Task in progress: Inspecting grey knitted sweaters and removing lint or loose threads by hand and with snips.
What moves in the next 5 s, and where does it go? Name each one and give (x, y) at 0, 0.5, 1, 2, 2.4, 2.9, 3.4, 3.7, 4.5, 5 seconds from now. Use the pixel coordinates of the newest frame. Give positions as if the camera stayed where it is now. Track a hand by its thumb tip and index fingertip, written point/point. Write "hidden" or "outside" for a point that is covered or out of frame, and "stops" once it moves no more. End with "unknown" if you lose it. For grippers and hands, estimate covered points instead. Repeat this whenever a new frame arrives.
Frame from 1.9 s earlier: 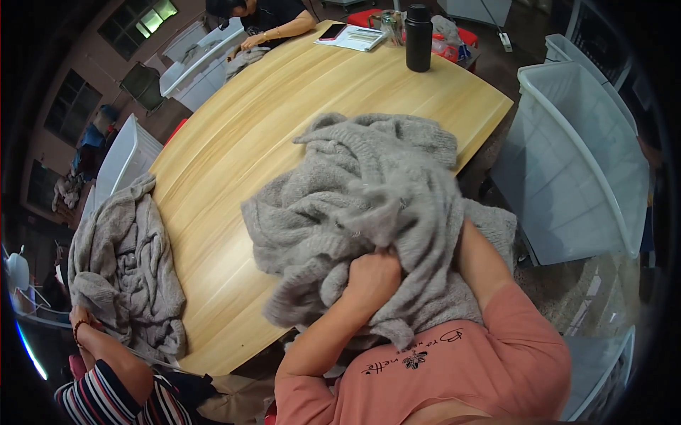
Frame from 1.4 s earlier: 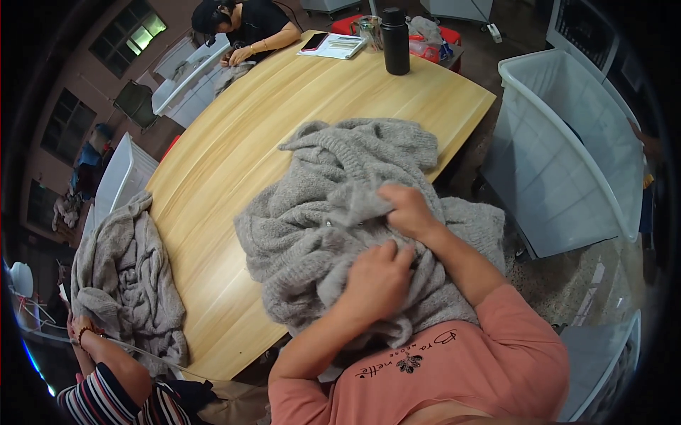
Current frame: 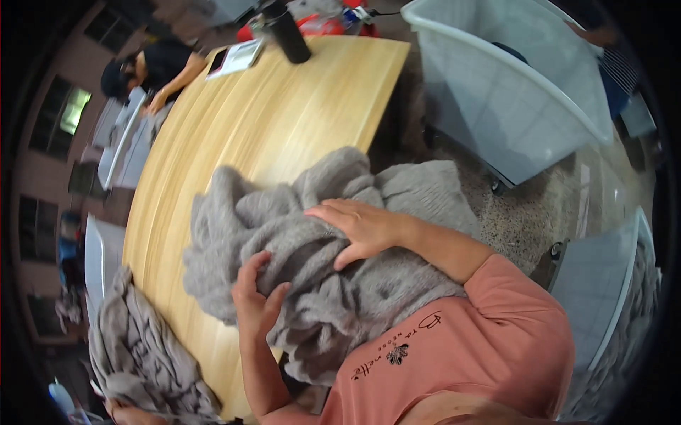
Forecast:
grey knitted cardigan with sparkly buttons: (314, 244) (310, 245) (283, 243) (307, 253) (291, 253) (297, 254) (303, 253) stops
left hand: (282, 288)/(267, 263) (277, 289)/(269, 278) (139, 316)/(141, 297) (290, 258)/(284, 249) (288, 265)/(293, 256) (298, 267)/(305, 262) (317, 274)/(310, 263) (317, 275)/(310, 267) (308, 274)/(303, 268) (286, 267)/(282, 267)
right hand: (337, 252)/(311, 206) (350, 215)/(322, 189) (395, 157)/(386, 164) (347, 279)/(333, 278) (311, 281)/(301, 280) (318, 272)/(311, 272) (329, 262)/(315, 263) (327, 264)/(318, 267) (321, 259)/(312, 255) (327, 213)/(319, 208)

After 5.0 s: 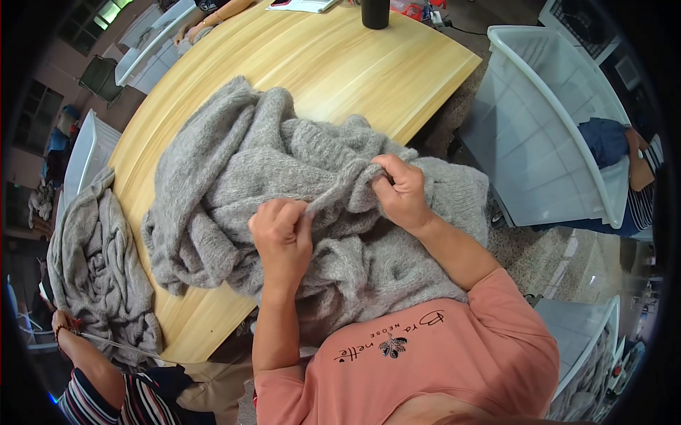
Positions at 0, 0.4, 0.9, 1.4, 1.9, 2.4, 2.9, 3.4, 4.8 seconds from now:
left hand: (309, 213)/(306, 210) (308, 226)/(305, 222) (320, 220)/(324, 220) (325, 225)/(321, 228) (301, 218)/(303, 220) (263, 229)/(277, 228) (345, 240)/(345, 246) (342, 253)/(339, 241) (331, 251)/(331, 250)
right hand: (374, 172)/(369, 163) (378, 171)/(372, 163) (357, 206)/(350, 176) (334, 226)/(326, 219) (390, 196)/(389, 175) (401, 208)/(389, 200) (365, 273)/(362, 270) (358, 256)/(351, 251) (359, 249)/(360, 245)

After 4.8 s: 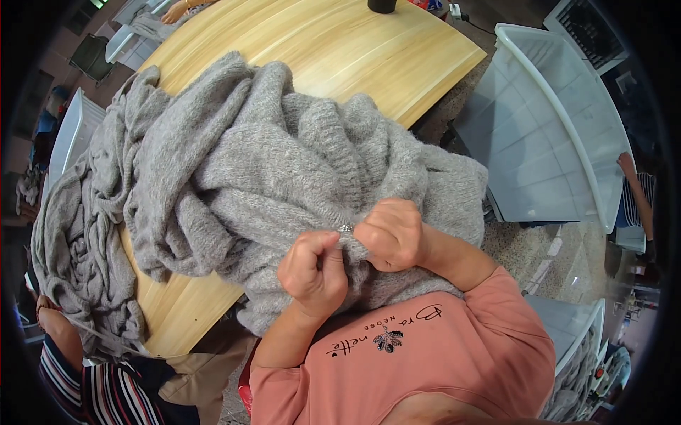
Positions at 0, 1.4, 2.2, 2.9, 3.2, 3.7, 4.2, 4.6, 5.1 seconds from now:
grey knitted cardigan with sparkly buttons: (338, 202) (337, 197) (350, 206) (352, 205) (346, 206) stops
left hand: (331, 237)/(332, 237) (347, 225)/(341, 222) (296, 206)/(307, 204) (357, 238)/(360, 240) (352, 235)/(355, 241) (351, 239)/(353, 239) (338, 244)/(335, 232) (333, 239)/(334, 235) (333, 235)/(339, 237)
right hand: (362, 237)/(364, 232) (372, 229)/(360, 167) (405, 236)/(407, 204) (385, 266)/(385, 269) (374, 259)/(369, 256) (368, 253)/(366, 253) (361, 237)/(353, 233) (364, 235)/(348, 227) (362, 252)/(359, 242)

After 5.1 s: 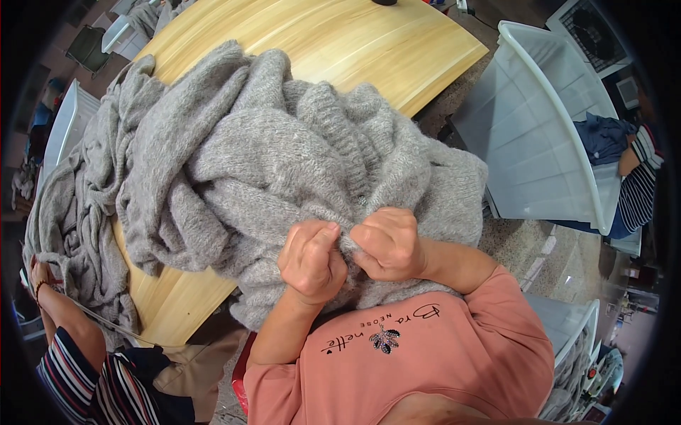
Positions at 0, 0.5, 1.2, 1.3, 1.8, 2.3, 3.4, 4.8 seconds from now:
grey knitted cardigan with sparkly buttons: (338, 197) (339, 197) (345, 188) (347, 190) (345, 192) (348, 197) (323, 184) (340, 192)
left hand: (330, 228)/(336, 230) (344, 251)/(347, 247) (346, 205)/(346, 205) (338, 206)/(338, 206) (342, 229)/(339, 225) (310, 210)/(316, 206) (224, 223)/(239, 194) (342, 225)/(346, 223)
right hand: (359, 246)/(357, 235) (356, 239)/(353, 228) (412, 163)/(399, 149) (413, 171)/(399, 152) (367, 220)/(367, 213) (412, 209)/(427, 192) (376, 134)/(362, 117) (365, 258)/(358, 256)

